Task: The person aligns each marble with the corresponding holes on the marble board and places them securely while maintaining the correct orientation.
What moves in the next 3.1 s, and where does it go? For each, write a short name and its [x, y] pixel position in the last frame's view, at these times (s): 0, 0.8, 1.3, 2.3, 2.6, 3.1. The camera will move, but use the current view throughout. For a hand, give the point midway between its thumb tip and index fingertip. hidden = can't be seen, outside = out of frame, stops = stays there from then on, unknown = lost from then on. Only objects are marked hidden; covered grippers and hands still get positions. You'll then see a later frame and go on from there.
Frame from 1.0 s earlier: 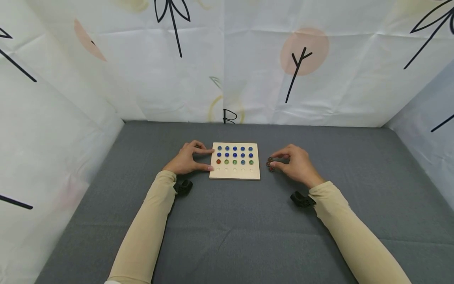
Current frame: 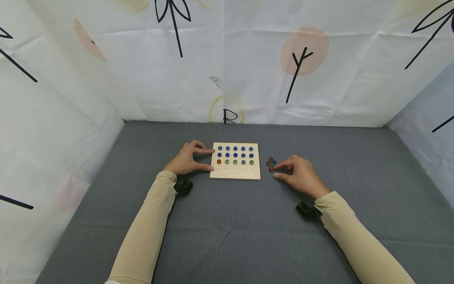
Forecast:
red-orange glass marble: [271, 170] [271, 169] [271, 170] [245, 169] [234, 169] [222, 167]
right hand: [275, 173] [270, 171] [270, 172] [242, 173] [230, 173] [218, 169]

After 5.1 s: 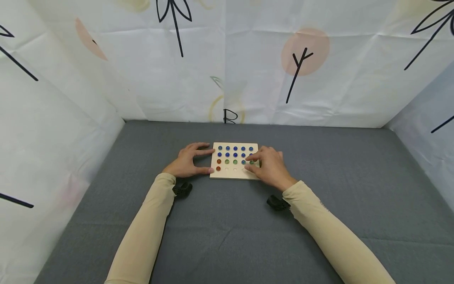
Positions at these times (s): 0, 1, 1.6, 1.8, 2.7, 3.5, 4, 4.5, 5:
blue glass marble: [274, 162] [274, 162] [274, 162] [274, 162] [274, 162] [265, 161] [249, 164] [235, 166] [228, 167]
right hand: [244, 165] [268, 159] [279, 162] [278, 163] [274, 164] [264, 165] [249, 167] [233, 168] [226, 170]

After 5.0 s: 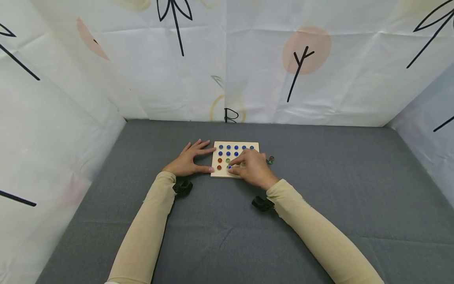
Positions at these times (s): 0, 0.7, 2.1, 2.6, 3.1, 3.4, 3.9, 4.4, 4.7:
green glass marble: [270, 162] [270, 162] [270, 162] [270, 162] [270, 162] [269, 162] [267, 164] [252, 167] [242, 167]
right hand: [227, 169] [225, 169] [252, 163] [264, 163] [270, 164] [270, 164] [268, 166] [251, 170] [241, 170]

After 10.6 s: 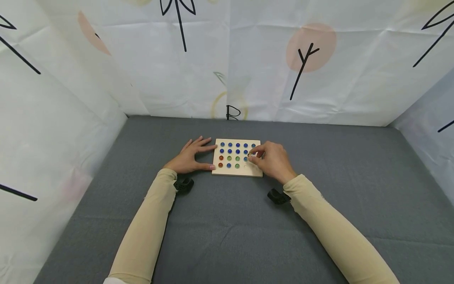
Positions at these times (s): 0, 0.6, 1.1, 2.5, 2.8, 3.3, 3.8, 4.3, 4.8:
amber glass marble: [250, 155] [247, 164] stops
right hand: [248, 157] [245, 166] [244, 167] [263, 161] [271, 158] [278, 156] [276, 157] [273, 157] [272, 157]

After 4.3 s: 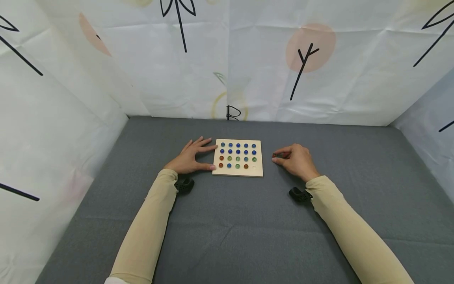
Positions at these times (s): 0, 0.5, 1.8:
olive-brown glass marble: [275, 155] [273, 155] [255, 166]
right hand: [273, 157] [272, 158] [254, 169]

